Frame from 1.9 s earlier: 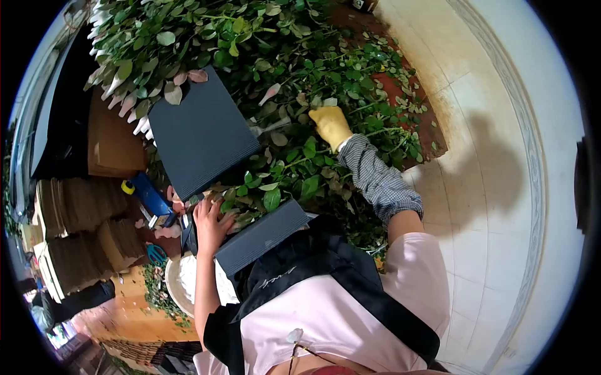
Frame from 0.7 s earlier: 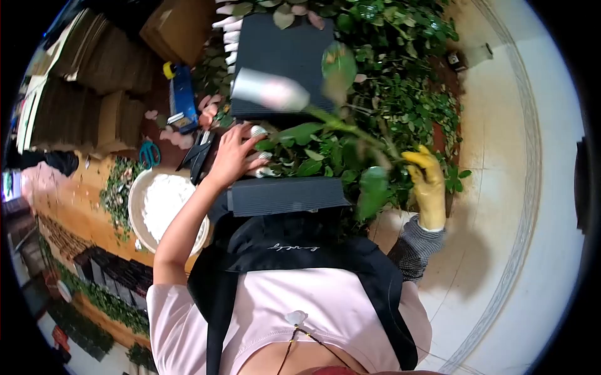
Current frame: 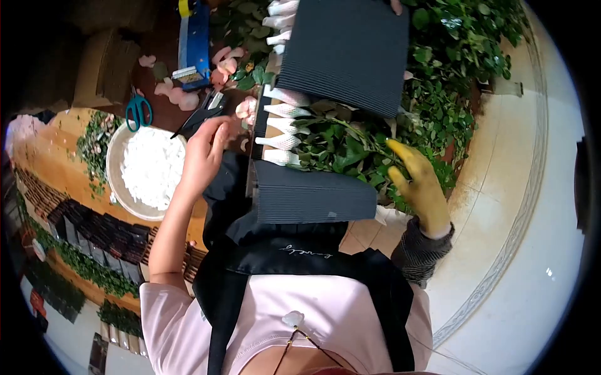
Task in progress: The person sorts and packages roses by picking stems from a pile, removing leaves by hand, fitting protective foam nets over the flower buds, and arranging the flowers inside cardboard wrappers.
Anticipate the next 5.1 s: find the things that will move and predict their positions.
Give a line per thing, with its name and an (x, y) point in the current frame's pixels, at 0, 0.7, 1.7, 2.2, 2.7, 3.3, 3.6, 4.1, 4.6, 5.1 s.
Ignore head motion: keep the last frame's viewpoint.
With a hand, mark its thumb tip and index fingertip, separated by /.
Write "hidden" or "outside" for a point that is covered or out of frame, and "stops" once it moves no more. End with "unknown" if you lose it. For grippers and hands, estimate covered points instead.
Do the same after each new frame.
white foam net: (285, 125) (285, 125) (285, 127) (247, 114) hidden hidden hidden hidden hidden hidden
white foam net: (286, 111) (286, 111) (286, 111) (286, 111) (232, 115) hidden hidden hidden hidden hidden
left hand: (225, 125)/(230, 123) (252, 147)/(244, 154) (279, 130)/(272, 127) (258, 117)/(245, 119) (244, 112)/(235, 118) (139, 171)/(118, 162) (290, 151)/(293, 127) (279, 160)/(275, 154) (246, 128)/(238, 129) (257, 132)/(249, 136)
right hand: (393, 167)/(392, 143) (309, 160)/(312, 161) (307, 137)/(314, 133) (316, 123)/(322, 125) (315, 113)/(321, 115) (320, 136)/(313, 118) (307, 144)/(311, 136) (304, 143)/(311, 144) (303, 148)/(306, 141) (302, 147)/(304, 138)

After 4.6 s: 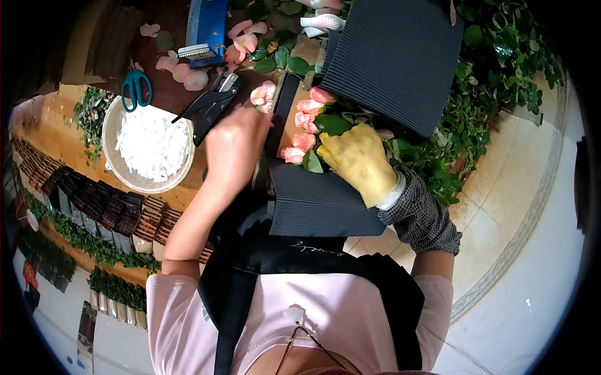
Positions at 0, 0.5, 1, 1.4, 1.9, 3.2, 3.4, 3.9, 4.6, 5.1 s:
black corrugated wrapper sheet: (394, 62) (394, 62) (394, 62) (394, 62) (394, 62) (394, 62) (394, 62) (394, 62) (394, 62) (353, 190)
left hand: (263, 120)/(254, 120) (276, 129)/(266, 131) (278, 135)/(280, 128) (276, 138)/(281, 128) (292, 145)/(295, 129) (303, 145)/(301, 131) (300, 147)/(302, 125) (277, 110)/(276, 103) (299, 126)/(308, 116) (306, 119)/(313, 105)
right hand: (324, 150)/(328, 143) (323, 150)/(327, 140) (318, 146)/(325, 150) (315, 150)/(316, 141) (309, 160)/(319, 145) (331, 118)/(338, 109) (327, 119)/(334, 110) (318, 113)/(334, 117) (449, 97)/(447, 80) (392, 169)/(374, 126)

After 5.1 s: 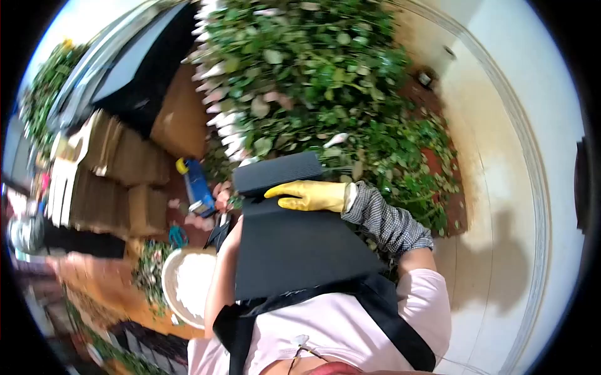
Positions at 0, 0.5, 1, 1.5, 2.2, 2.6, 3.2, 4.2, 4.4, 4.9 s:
black corrugated wrapper sheet: (293, 234) (290, 230) (293, 239) (291, 244) (286, 210) (291, 204) (294, 215) (288, 209) (286, 207) (296, 221)
brown cardboard strip: hidden hidden hidden (263, 218) (263, 222) (266, 208) (270, 211) (270, 206) (269, 204) (270, 221)
rose with netted bud: hidden hidden hidden hidden hidden hidden (334, 174) (309, 224) (305, 224) (317, 194)
left hand: (267, 219)/(269, 210) (145, 216)/(133, 215) (145, 220)/(122, 218) (258, 221)/(253, 224) (292, 278)/(288, 255) (279, 231)/(267, 233) (282, 233)/(273, 224) (274, 228)/(273, 224) (273, 234)/(273, 227) (272, 238)/(268, 221)
right hand: (282, 205)/(271, 195) (283, 232)/(267, 205) (285, 232)/(267, 206) (285, 222)/(281, 213) (279, 238)/(262, 208) (282, 224)/(271, 211) (352, 165)/(350, 165) (321, 220)/(313, 205) (352, 213)/(345, 200) (378, 188)/(369, 171)

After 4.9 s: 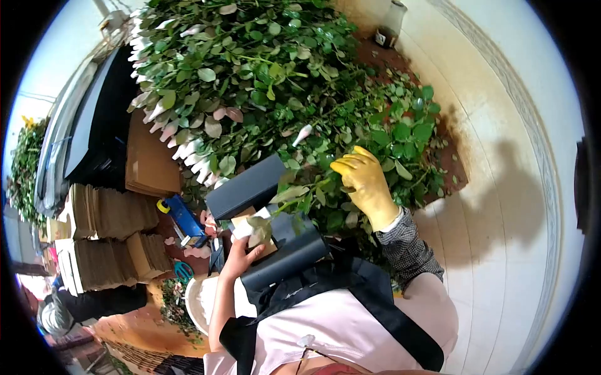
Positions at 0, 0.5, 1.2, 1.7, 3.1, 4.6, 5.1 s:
black corrugated wrapper sheet: (285, 225) (281, 218) (281, 217) (279, 217) (282, 219) (248, 250) (248, 250)
rose with netted bud: (286, 202) (262, 149) hidden hidden hidden hidden hidden
short rose with netted bud: (302, 135) (302, 135) (302, 135) (305, 141) (260, 138) (277, 182) (478, 79)
left hand: (264, 251)/(256, 235) (265, 249)/(262, 230) (265, 248)/(262, 228) (263, 247)/(261, 229) (265, 249)/(262, 230) (246, 216)/(228, 195) (251, 230)/(249, 227)
right hand: (350, 177)/(334, 163) (324, 145)/(311, 134) (324, 125)/(321, 118) (332, 134)/(331, 133) (417, 94)/(413, 80) (391, 176)/(372, 166) (462, 179)/(467, 170)

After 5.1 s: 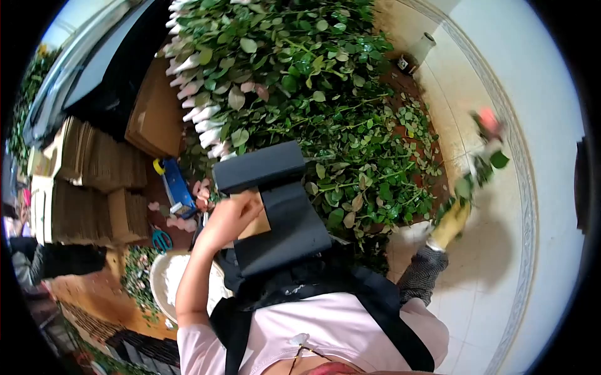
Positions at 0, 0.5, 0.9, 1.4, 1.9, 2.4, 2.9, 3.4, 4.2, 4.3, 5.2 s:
black corrugated wrapper sheet: (285, 206) (288, 204) (298, 212) (297, 222) (289, 202) (279, 198) (280, 205) (281, 204) (292, 201) (293, 198) (278, 186)
brown cardboard strip: (254, 216) (251, 213) (252, 213) (249, 209) (247, 206) (249, 211) stops
leafy rose with netted bud: hidden hidden hidden hidden hidden (215, 45) (259, 58) hidden hidden hidden hidden
leafy rose with netted bud: hidden hidden hidden hidden hidden hidden hidden (227, 53) (300, 124) (293, 128) (293, 128)
left hand: (259, 208)/(256, 205) (253, 215)/(252, 218) (254, 216)/(255, 215) (269, 234)/(263, 227) (254, 219)/(253, 216) (257, 226)/(254, 222) stops
right hand: (455, 203)/(461, 197) (426, 199)/(432, 193) (331, 275)/(317, 256) (296, 215)/(277, 195) (286, 261)/(259, 234) (272, 34)/(272, 27) (351, 90)/(336, 70) (276, 61)/(277, 50) (339, 133)/(338, 112) (330, 139)/(326, 122) (300, 11)/outside

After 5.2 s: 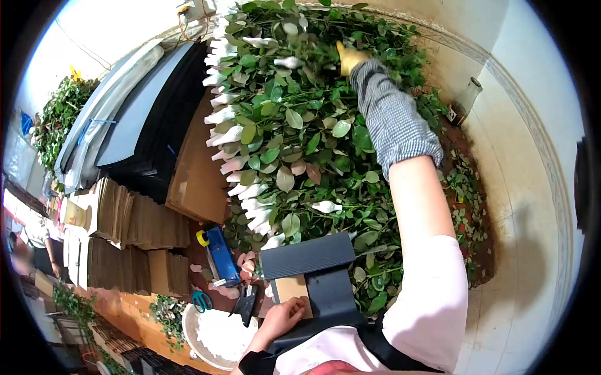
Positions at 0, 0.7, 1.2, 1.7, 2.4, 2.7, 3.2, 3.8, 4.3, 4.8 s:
bunch of netted roses: (319, 56) (433, 93) (342, 208) (330, 219) stops
rose with netted bud: hidden hidden hidden (282, 122) (300, 190) (351, 203) hidden hidden hidden hidden
long-stemmed netted roses: hidden hidden hidden hidden hidden hidden (291, 133) (296, 193) (320, 215) (280, 194)
right hand: (349, 70)/(340, 45) (473, 106)/(464, 91) (383, 217)/(376, 193) (319, 109)/(317, 106) (367, 176)/(358, 171) (389, 192)/(389, 173) (323, 123)/(320, 123) (336, 158)/(320, 151) (358, 167)/(340, 154) (338, 169)/(326, 153)

